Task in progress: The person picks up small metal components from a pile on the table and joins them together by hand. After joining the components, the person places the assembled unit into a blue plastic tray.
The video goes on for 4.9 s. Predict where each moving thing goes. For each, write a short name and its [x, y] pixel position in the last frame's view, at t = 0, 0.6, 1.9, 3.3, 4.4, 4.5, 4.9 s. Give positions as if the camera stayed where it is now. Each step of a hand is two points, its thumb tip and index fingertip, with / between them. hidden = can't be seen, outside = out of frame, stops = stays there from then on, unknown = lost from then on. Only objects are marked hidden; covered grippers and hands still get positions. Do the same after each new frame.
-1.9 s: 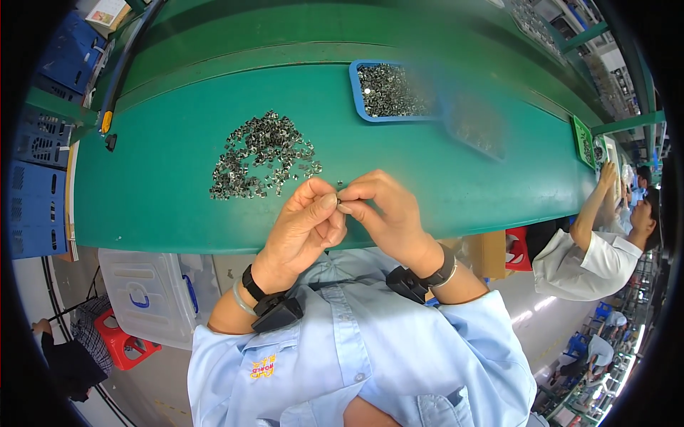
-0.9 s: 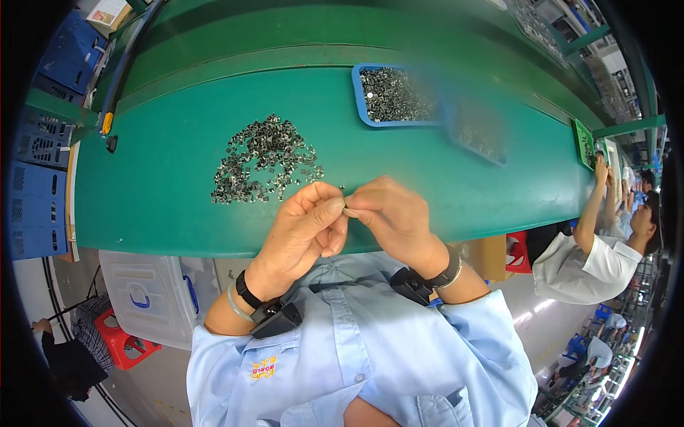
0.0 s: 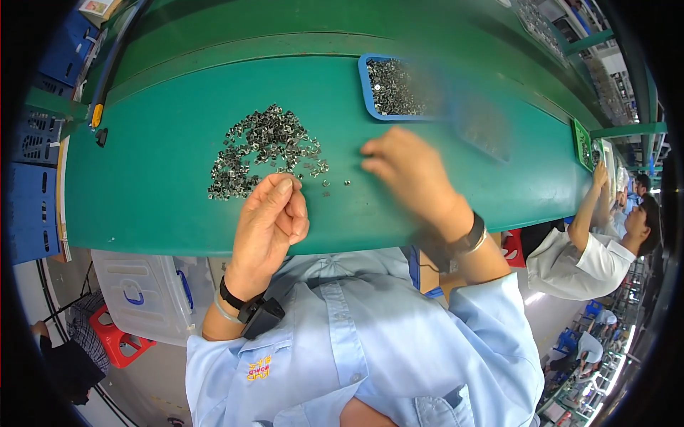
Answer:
small metal component: [347, 183] [339, 199] [351, 203] hidden hidden hidden hidden
small metal component: hidden hidden hidden [326, 184] [332, 209] [333, 207] [338, 206]
left hand: [282, 181]/[296, 185] [325, 196]/[337, 196] [341, 197]/[342, 207] [269, 176]/[281, 175] [317, 202]/[330, 208] [320, 200]/[334, 206] [325, 202]/[336, 205]
right hand: [375, 156]/[378, 141] [350, 206]/[348, 192] [358, 210]/[359, 202] [403, 88]/[408, 85] [339, 218]/[341, 205] [341, 216]/[343, 202] [345, 213]/[346, 201]

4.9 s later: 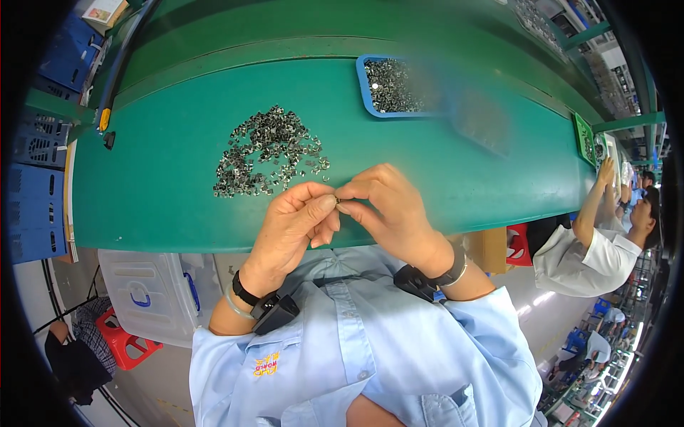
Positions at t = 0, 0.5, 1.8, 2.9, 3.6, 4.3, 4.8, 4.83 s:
small metal component: [338, 200] [340, 196] [396, 105] hidden hidden hidden hidden hidden
small metal component: hidden hidden hidden [322, 189] [334, 193] stops
left hand: [325, 196]/[337, 199] [331, 192]/[336, 199] [302, 184]/[318, 186] [307, 187]/[317, 190] [322, 187]/[332, 191] stops
right hand: [345, 207]/[346, 195] [347, 205]/[349, 194] [396, 112]/[402, 101] [333, 197]/[335, 184] [340, 201]/[342, 187] stops

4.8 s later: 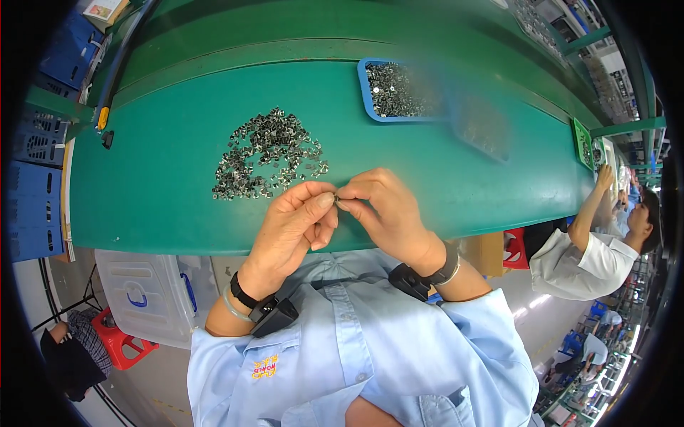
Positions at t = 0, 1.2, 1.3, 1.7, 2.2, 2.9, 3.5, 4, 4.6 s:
small metal component: [337, 199] [338, 199] [340, 199] [341, 208] [343, 201] [344, 207] [405, 97] hidden hidden
small metal component: hidden hidden hidden hidden hidden hidden hidden [326, 174] [346, 196]
left hand: [324, 196]/[336, 192] [328, 197]/[337, 199] [329, 197]/[336, 200] [330, 202]/[333, 209] [328, 195]/[332, 203] [333, 199]/[338, 206] [299, 190]/[308, 192] unknown
right hand: [343, 205]/[346, 195] [346, 208]/[349, 198] [345, 209]/[349, 198] [345, 214]/[349, 205] [349, 209]/[353, 200] [349, 213]/[353, 206] [403, 107]/[406, 100] [333, 179]/[337, 166] [345, 206]/[351, 190]

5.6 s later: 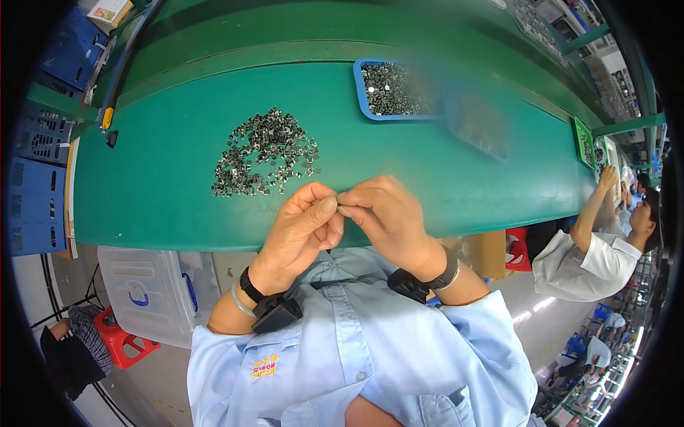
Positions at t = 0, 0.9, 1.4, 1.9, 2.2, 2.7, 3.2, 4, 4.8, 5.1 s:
small metal component: [338, 202] [341, 205] [374, 158] hidden hidden hidden hidden hidden hidden hidden
small metal component: hidden hidden hidden [321, 177] [330, 171] [341, 188] [341, 198] stops
left hand: [327, 196]/[333, 206] [328, 198]/[334, 206] [319, 198]/[330, 203] [309, 207]/[321, 211] [304, 198]/[317, 200] [323, 193]/[336, 194] [330, 192]/[341, 199] [327, 197]/[333, 203] stops
right hand: [345, 211]/[346, 202] [347, 212]/[348, 204] [379, 149]/[382, 140] [332, 175]/[332, 161] [333, 179]/[334, 166] [340, 200]/[348, 187] [345, 204]/[351, 192] [343, 211]/[348, 201] stops

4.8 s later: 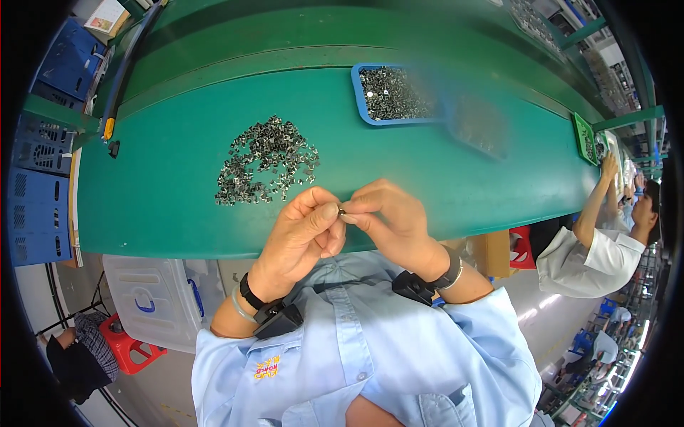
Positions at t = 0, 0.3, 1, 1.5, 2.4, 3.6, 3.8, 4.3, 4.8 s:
small metal component: hidden hidden hidden [322, 189] [338, 204] [344, 211] [345, 208] [343, 209] [417, 101]
left hand: [326, 203]/[335, 212] [331, 201]/[335, 207] [307, 209]/[317, 208] [307, 195]/[317, 195] [326, 198]/[336, 204] [328, 200]/[336, 211] [332, 198]/[337, 209] [332, 199]/[339, 210] [298, 193]/[309, 192]
right hand: [347, 218]/[351, 210] [345, 216]/[348, 209] [344, 156]/[345, 147] [335, 195]/[330, 183] [345, 211]/[347, 201] [346, 216]/[350, 209] [346, 214]/[352, 207] [346, 214]/[351, 204] [415, 111]/[419, 105]

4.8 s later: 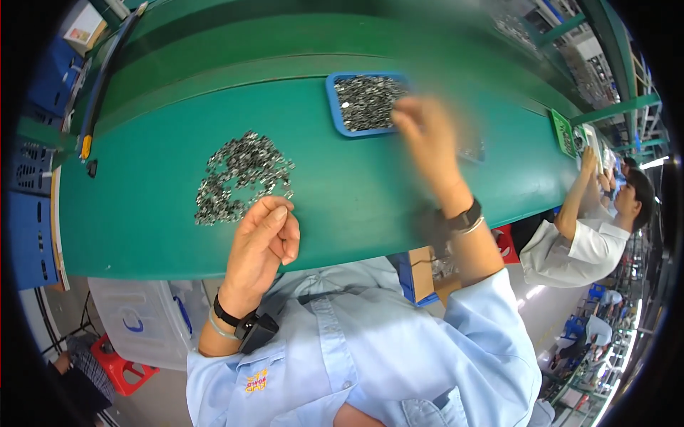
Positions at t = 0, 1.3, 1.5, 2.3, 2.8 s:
small metal component: hidden [318, 211] [318, 213] [323, 224] [329, 234]
left hand: [278, 209]/[289, 207] [307, 207]/[316, 212] unknown
right hand: [392, 119]/[396, 114] [326, 218]/[327, 206] [327, 219]/[329, 210] [332, 228]/[332, 221] [331, 238]/[336, 231]

